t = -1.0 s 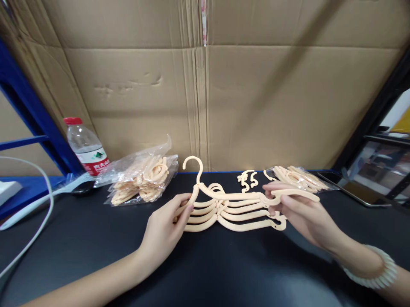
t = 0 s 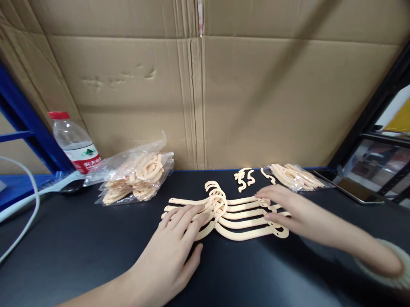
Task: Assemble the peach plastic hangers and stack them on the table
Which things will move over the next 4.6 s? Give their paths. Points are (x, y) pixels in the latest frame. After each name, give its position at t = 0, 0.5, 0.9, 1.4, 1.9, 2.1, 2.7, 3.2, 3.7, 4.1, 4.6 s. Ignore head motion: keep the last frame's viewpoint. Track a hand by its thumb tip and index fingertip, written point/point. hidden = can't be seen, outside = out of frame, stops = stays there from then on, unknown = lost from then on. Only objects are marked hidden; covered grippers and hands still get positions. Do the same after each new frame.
peach plastic hanger: (215, 223) (218, 212) (220, 213) (220, 213) (220, 213) (220, 213) (223, 199) (224, 196) (224, 199) stops
peach plastic hanger: (216, 216) (216, 216) (216, 216) (216, 216) (216, 216) (216, 216) (224, 195) stops
peach plastic hanger: (217, 210) (217, 210) (217, 210) (217, 210) (217, 210) (217, 210) (225, 190) stops
peach plastic hanger: (218, 204) (218, 204) (218, 204) (218, 204) (218, 204) (218, 204) (225, 186) stops
peach plastic hanger: (218, 199) (218, 199) (218, 199) (218, 199) (218, 199) (218, 199) (224, 183) stops
small peach hanger end piece: (268, 176) (268, 176) (268, 174) (246, 177) hidden hidden hidden hidden hidden hidden (261, 173)
bunch of small peach end pieces: (244, 178) (244, 178) (244, 178) (238, 178) (236, 176) (236, 173) (245, 173) stops
left hand: (195, 241)/(212, 218) (206, 225)/(217, 202) (207, 223)/(219, 201) (207, 224)/(218, 203) (209, 225)/(219, 202) (212, 223)/(220, 202) (217, 207)/(221, 190) (215, 206)/(222, 188) (193, 229)/(200, 228) (193, 228)/(200, 231) (193, 229)/(200, 232)
right hand: (264, 219)/(257, 204) (247, 225)/(241, 194) (275, 174)/(264, 176) (253, 179)/(243, 180) (236, 181)/(234, 182) (241, 176)/(239, 178) (238, 221)/(238, 187) (246, 205)/(237, 184) (266, 171)/(261, 174) (265, 175)/(260, 179) (262, 174)/(261, 176)

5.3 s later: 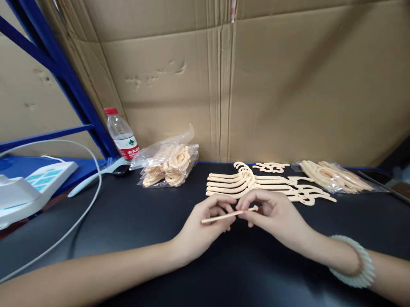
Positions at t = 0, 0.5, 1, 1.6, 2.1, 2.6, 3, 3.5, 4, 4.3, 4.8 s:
peach plastic hanger: (249, 190) (249, 190) (257, 189) (276, 191) (280, 192) (282, 196) (282, 198) (282, 208) (277, 206) (283, 186) (265, 207)
small peach hanger end piece: (232, 214) (208, 196) (206, 192) (202, 189) (198, 184) (202, 187) (206, 189) (206, 190) (196, 192) (201, 189) (192, 219)
left hand: (238, 215)/(239, 205) (219, 195)/(217, 207) (220, 199)/(217, 205) (217, 197)/(211, 199) (217, 194)/(214, 197) (218, 196)/(216, 199) (221, 203)/(219, 206) (223, 205)/(213, 207) (221, 202)/(208, 206) (225, 206)/(216, 212) (251, 299)/(258, 238)
right hand: (237, 210)/(244, 210) (254, 196)/(256, 196) (264, 194)/(268, 193) (275, 194)/(274, 193) (278, 196)/(272, 191) (280, 198)/(275, 194) (280, 202)/(274, 200) (281, 212)/(273, 212) (276, 208)/(270, 205) (281, 185)/(277, 188) (263, 203)/(265, 184)

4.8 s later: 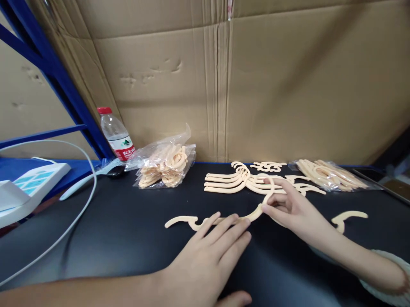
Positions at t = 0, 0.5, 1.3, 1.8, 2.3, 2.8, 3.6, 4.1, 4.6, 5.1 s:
peach plastic hanger: (263, 207) (259, 211) (250, 201) stops
peach plastic hanger: (245, 184) (245, 184) (245, 184) (245, 184) (245, 184) (248, 180) (280, 191) (285, 194) (284, 199) (277, 215)
small peach hanger end piece: hidden hidden (277, 166) (276, 148) (206, 197) (189, 174) (195, 185) (201, 193) (201, 194) (196, 195)
left hand: (249, 302)/(257, 239) (243, 286)/(248, 226) (238, 272)/(244, 219) (242, 253)/(247, 216) (222, 200)/(219, 210) (209, 183)/(200, 186) (210, 197)/(207, 199) (215, 208)/(211, 210) (216, 210)/(211, 214) (214, 213)/(203, 211)
right hand: (261, 203)/(263, 184) (269, 200)/(260, 196) (280, 168)/(279, 170) (288, 157)/(287, 156) (243, 194)/(245, 200) (259, 186)/(262, 188) (284, 195)/(280, 199) (286, 199)/(278, 196) (286, 202)/(276, 202) (283, 217)/(268, 216)

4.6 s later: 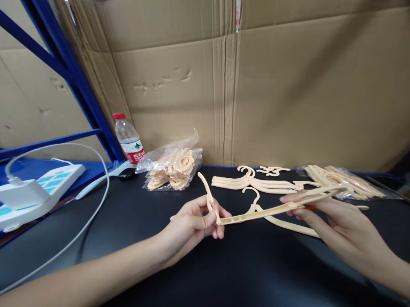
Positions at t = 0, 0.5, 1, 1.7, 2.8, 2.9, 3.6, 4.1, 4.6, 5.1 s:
peach plastic hanger: (294, 206) (287, 221) (289, 223) (273, 217) (257, 203) stops
small peach hanger end piece: (209, 197) (204, 198) (193, 201) (194, 234) (200, 205) (200, 204) (195, 207) stops
small peach hanger end piece: hidden hidden hidden hidden hidden hidden (274, 172) (281, 163) (249, 221) (220, 208)
left hand: (224, 214)/(219, 217) (222, 217)/(211, 214) (218, 210)/(205, 214) outside/(269, 300) (240, 264)/(248, 217) (239, 261)/(248, 216) (232, 256)/(250, 232) (239, 258)/(260, 238) (253, 226)/(255, 234) (231, 207)/(225, 218)
right hand: (296, 208)/(286, 207) (293, 224)/(277, 221) (293, 227)/(284, 223) (274, 219)/(275, 224) (278, 209)/(265, 202) (281, 197)/(269, 192) (280, 173)/(279, 177) (286, 172)/(284, 171) (257, 236)/(261, 241) (270, 188)/(273, 191)

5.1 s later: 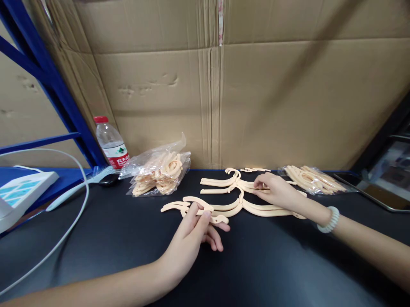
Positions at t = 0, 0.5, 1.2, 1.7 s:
peach plastic hanger: (236, 184) (247, 163) (271, 192) (267, 198)
small peach hanger end piece: (206, 210) (203, 203) (189, 192) (191, 196)
left hand: (216, 207)/(211, 219) (216, 212)/(209, 217) (201, 204)/(199, 209) (208, 211)/(201, 215)
right hand: (254, 188)/(257, 191) (261, 176)/(261, 174) (276, 200)/(270, 200) (278, 203)/(272, 204)

